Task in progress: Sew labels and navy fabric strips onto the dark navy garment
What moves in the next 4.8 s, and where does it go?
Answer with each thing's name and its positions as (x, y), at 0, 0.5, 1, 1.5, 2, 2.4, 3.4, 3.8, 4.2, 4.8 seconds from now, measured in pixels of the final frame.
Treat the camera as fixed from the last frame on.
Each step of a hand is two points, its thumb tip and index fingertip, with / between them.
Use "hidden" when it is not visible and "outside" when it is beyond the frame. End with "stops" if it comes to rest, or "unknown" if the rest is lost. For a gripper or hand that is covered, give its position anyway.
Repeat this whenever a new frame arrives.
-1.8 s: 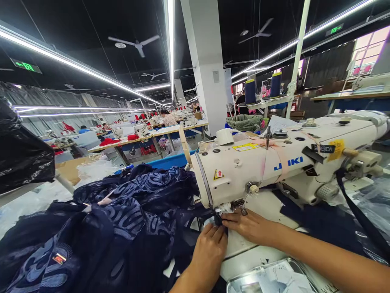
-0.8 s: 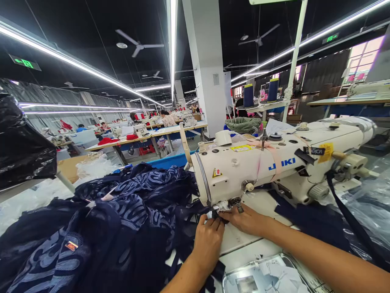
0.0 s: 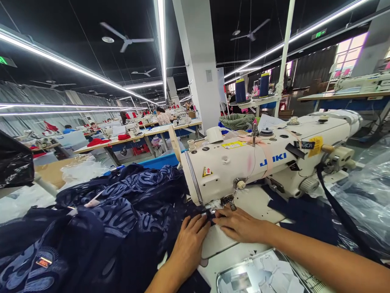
dark navy lace garment: (107, 248) (106, 252) (103, 248) (103, 246) (105, 245) (107, 243) (105, 242) (115, 236) (117, 235) (113, 240)
left hand: (197, 236)/(212, 225) (198, 234)/(208, 224) (200, 233)/(208, 230) (194, 234)/(201, 233) (199, 232)/(209, 225) (197, 238)/(213, 225) (197, 223)/(199, 214) (197, 221)/(203, 216) (198, 220)/(204, 215) (199, 215)/(202, 215)
right hand: (223, 227)/(213, 225) (224, 226)/(215, 227) (225, 226)/(216, 228) (225, 227)/(216, 228) (224, 227)/(215, 226) (223, 228)/(214, 225) (223, 228)/(221, 218) (233, 224)/(228, 228) (231, 227)/(227, 232) (225, 226)/(221, 229)

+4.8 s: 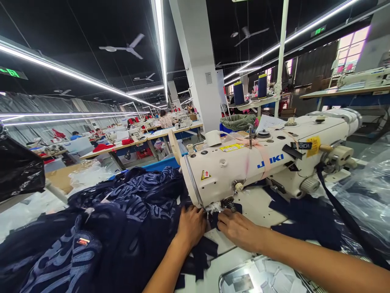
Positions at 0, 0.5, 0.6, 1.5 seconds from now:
right hand: (227, 228)/(223, 231) (232, 217)/(225, 219) (233, 218)/(223, 219) unknown

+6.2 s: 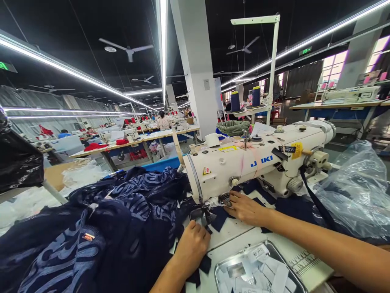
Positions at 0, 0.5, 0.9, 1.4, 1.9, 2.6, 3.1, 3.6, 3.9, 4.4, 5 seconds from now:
navy fabric strip: (219, 218) (212, 220) (210, 220) (211, 221) (211, 221) (210, 220) (209, 216) (208, 215) (208, 213) (208, 213) (205, 220)
left hand: (205, 233)/(203, 241) (206, 231)/(204, 241) (206, 232)/(204, 241) (206, 231)/(207, 238) (207, 232)/(208, 238) (205, 239)/(210, 242) (205, 236)/(216, 237) (206, 237)/(217, 236) (208, 232)/(217, 233) (207, 227)/(215, 228) (191, 225)/(201, 218)

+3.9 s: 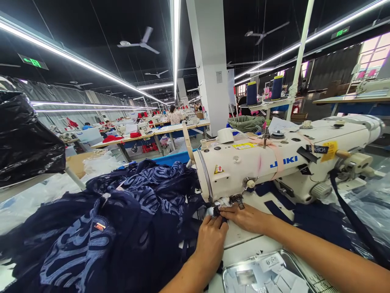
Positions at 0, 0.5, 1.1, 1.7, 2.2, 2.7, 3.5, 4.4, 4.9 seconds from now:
dark navy lace garment: (129, 236) (130, 233) (128, 231) (129, 234) (129, 235) (129, 232) (127, 233) (127, 231) (126, 229)
navy fabric strip: (217, 212) (216, 211) (213, 218) (218, 216) (215, 220) (218, 217) (216, 217) (218, 215) (218, 214)
left hand: (216, 231)/(225, 233) (216, 225)/(224, 227) (199, 222)/(209, 216) (216, 222)/(216, 229) (203, 221)/(207, 227) (206, 227)/(218, 225) (206, 238)/(219, 226) (211, 233)/(222, 225) (211, 233)/(223, 223)
right hand: (232, 216)/(220, 216) (231, 212)/(218, 212) (226, 228)/(220, 225) (228, 223)/(219, 226) (228, 225)/(223, 227) (230, 226)/(221, 226) stops

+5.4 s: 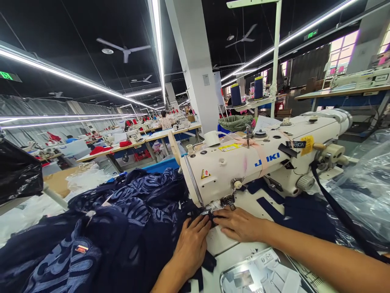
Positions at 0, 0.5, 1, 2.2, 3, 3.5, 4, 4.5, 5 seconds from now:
dark navy lace garment: (116, 249) (116, 249) (123, 244) (126, 243) (126, 243) (122, 245) (123, 245) (122, 245) (127, 240)
navy fabric strip: (211, 218) (215, 219) (221, 219) (215, 220) (226, 215) stops
left hand: (201, 238)/(214, 224) (204, 231)/(203, 220) (203, 224)/(207, 216) (204, 219)/(206, 217) (204, 220)/(206, 219) (196, 224)/(201, 224) (196, 241)/(204, 238) (203, 224)/(212, 225) (214, 226)/(211, 232)
right hand: (223, 229)/(214, 224) (221, 220)/(214, 212) (234, 228)/(226, 226) (227, 227)/(224, 230) (233, 285)/(243, 265) unknown

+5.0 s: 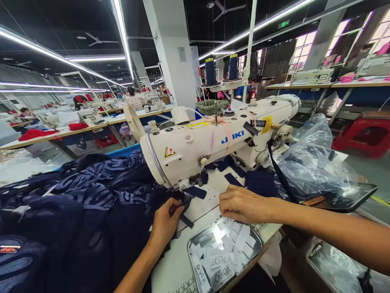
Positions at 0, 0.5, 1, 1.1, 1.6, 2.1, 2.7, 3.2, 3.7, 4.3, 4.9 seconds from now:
dark navy lace garment: (70, 240) (74, 251) (71, 249) (67, 250) (61, 250) (63, 249) (57, 251) (61, 252) (61, 252) (60, 252) (99, 222)
white printed label: hidden hidden (209, 227) (194, 222) (179, 214) (178, 217) (174, 216) (177, 216) (177, 217) hidden hidden
left hand: (183, 207)/(180, 213) (181, 208)/(182, 212) (181, 209)/(181, 217) (181, 209)/(180, 218) (183, 210)/(184, 218) (182, 209)/(180, 215) (179, 210)/(172, 217) (183, 211)/(179, 218) (184, 213)/(181, 218) (163, 207)/(167, 214) (179, 208)/(182, 217)
right hand: (225, 214)/(228, 219) (236, 260)/(237, 260) (215, 217)/(211, 217) (199, 214)/(197, 213) (185, 208)/(180, 208) (178, 210)/(185, 210) (185, 211)/(185, 213) (181, 209)/(187, 211) (182, 211)/(187, 213) (198, 198)/(192, 197) (215, 168)/(214, 167)

